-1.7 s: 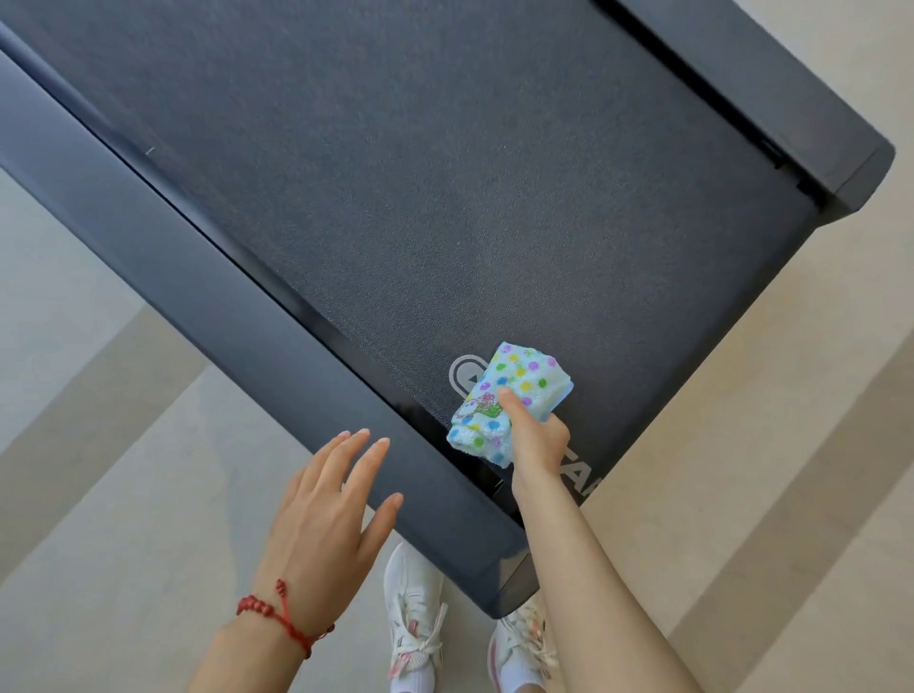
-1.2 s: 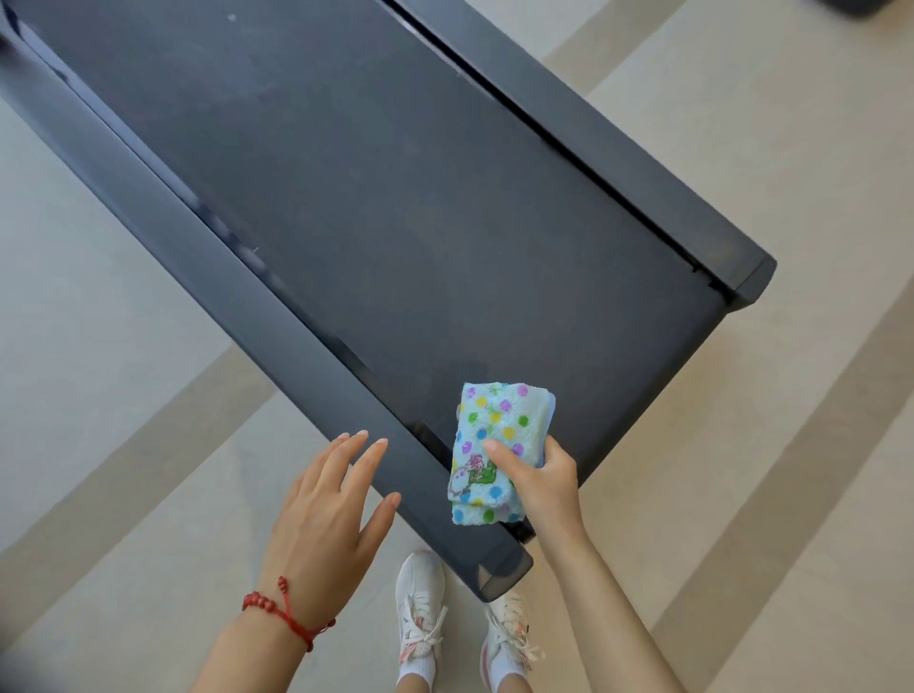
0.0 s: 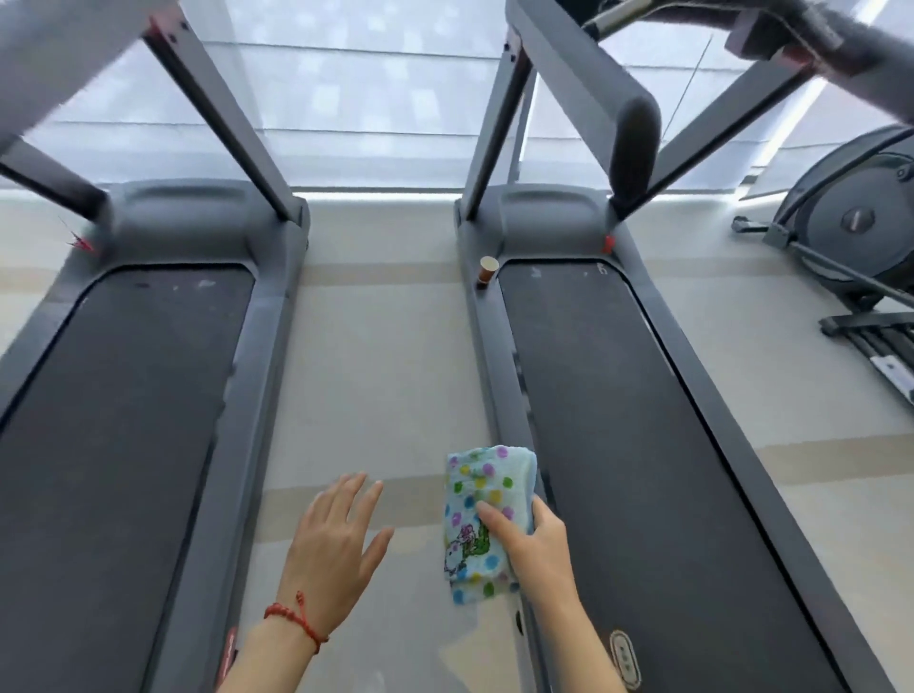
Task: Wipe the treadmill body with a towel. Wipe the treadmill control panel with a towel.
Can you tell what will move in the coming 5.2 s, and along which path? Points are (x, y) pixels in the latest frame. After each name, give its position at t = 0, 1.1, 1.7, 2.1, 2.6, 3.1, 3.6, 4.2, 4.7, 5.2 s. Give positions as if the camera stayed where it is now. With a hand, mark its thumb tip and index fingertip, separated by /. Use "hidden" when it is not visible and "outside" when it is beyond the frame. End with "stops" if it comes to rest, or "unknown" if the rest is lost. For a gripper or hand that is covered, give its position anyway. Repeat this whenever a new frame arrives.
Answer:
light blue polka-dot towel: (487, 520) (424, 126) outside outside outside outside outside outside outside outside
left hand: (389, 508)/(375, 490) (346, 106)/(340, 118) outside/(396, 5) outside outside outside outside stops
right hand: (474, 510)/(485, 500) (414, 113)/(429, 120) outside outside outside outside outside outside outside outside

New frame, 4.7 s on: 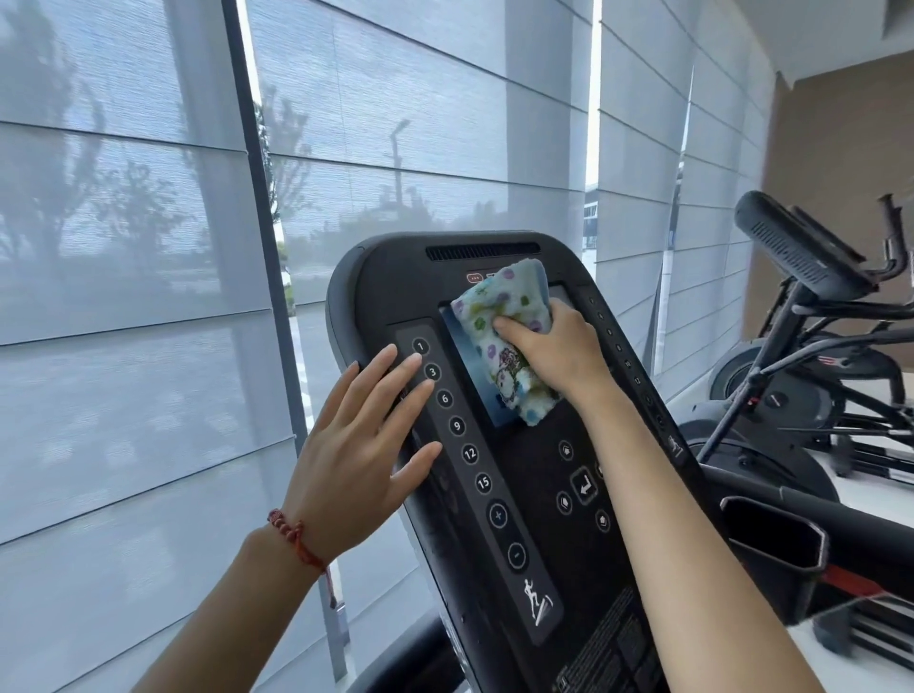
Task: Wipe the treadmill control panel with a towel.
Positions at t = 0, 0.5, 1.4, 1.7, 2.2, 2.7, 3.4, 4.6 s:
light blue polka-dot towel: (510, 337) (508, 333) (587, 329) (531, 354) (540, 355) (600, 338) (423, 300) (517, 512)
left hand: (436, 430)/(423, 378) (435, 432)/(424, 381) (433, 432)/(425, 379) (434, 430)/(426, 380) (432, 430)/(424, 379) (432, 429)/(424, 378) (397, 432)/(381, 370) (441, 483)/(430, 422)
right hand: (492, 315)/(517, 318) (495, 296)/(521, 324) (577, 297)/(589, 326) (509, 322)/(527, 360) (523, 323)/(539, 347) (594, 307)/(608, 333) (398, 262)/(426, 286) (492, 480)/(520, 490)

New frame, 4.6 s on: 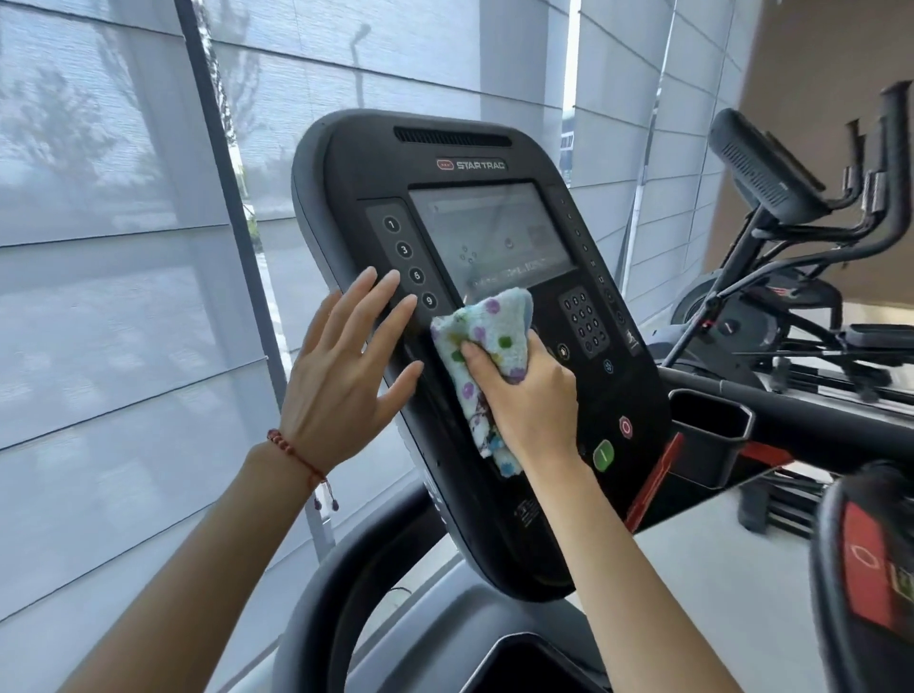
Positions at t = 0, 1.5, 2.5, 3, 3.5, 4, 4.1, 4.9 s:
light blue polka-dot towel: (486, 372) (545, 384) (611, 419) (585, 446) (654, 368) (593, 376) (608, 352) (588, 303)
left hand: (415, 347)/(403, 294) (438, 363)/(428, 320) (472, 430)/(466, 386) (474, 423)/(465, 379) (472, 394)/(457, 349) (470, 393)/(458, 352) (474, 393)/(459, 352) (456, 346)/(437, 313)
right hand: (463, 342)/(488, 355) (532, 350)/(541, 365) (604, 386)/(608, 405) (575, 413)/(580, 431) (650, 334)/(647, 361) (582, 351)/(587, 369) (596, 324)/(603, 350) (579, 279)/(587, 309)

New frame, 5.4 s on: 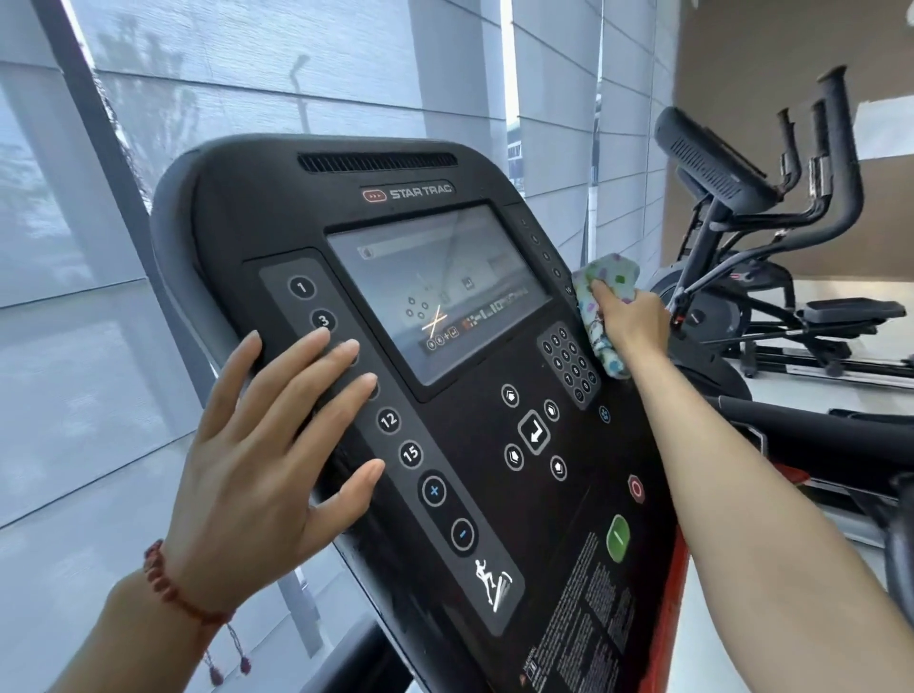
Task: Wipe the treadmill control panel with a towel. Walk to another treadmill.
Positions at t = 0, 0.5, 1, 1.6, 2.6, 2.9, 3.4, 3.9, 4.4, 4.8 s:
light blue polka-dot towel: (604, 310) (521, 196) (434, 187) (318, 194) (238, 427) outside hidden hidden hidden hidden
left hand: (378, 421)/(355, 368) (378, 423)/(361, 370) (374, 424)/(363, 372) (373, 429)/(356, 371) outside/(68, 683) unknown
right hand: (595, 278)/(598, 312) (506, 168)/(520, 196) (410, 159)/(426, 188) (275, 155)/(317, 200) (129, 367)/(228, 392) outside unknown

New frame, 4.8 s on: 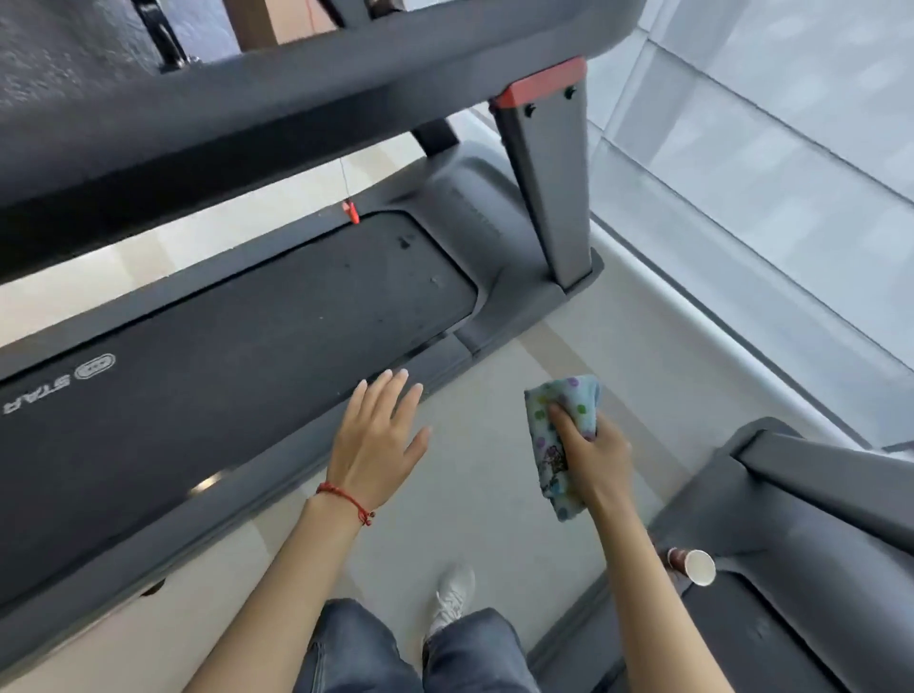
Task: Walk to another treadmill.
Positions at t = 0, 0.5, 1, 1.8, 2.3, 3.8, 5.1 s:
light blue polka-dot towel: (561, 440) (255, 482) outside outside outside outside outside
left hand: (422, 419)/(407, 392) (108, 536)/(104, 507) outside outside unknown
right hand: (555, 406)/(563, 440) (223, 456)/(268, 472) outside outside outside outside outside

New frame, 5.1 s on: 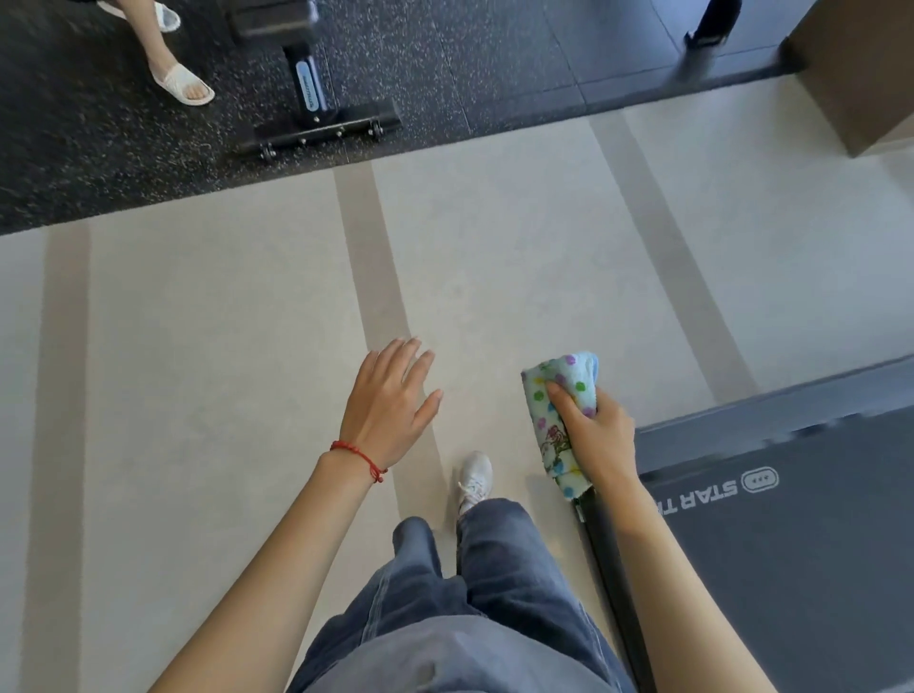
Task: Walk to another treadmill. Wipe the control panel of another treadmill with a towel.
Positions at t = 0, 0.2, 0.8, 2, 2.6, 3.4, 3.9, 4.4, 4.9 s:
light blue polka-dot towel: (560, 421) (591, 354) (692, 273) outside outside outside outside hidden hidden
left hand: (435, 386)/(422, 360) (478, 306)/(465, 287) (628, 169)/(626, 160) outside outside outside outside outside unknown
right hand: (552, 381)/(561, 410) (586, 316)/(591, 345) (711, 241)/(695, 266) outside outside outside outside unknown

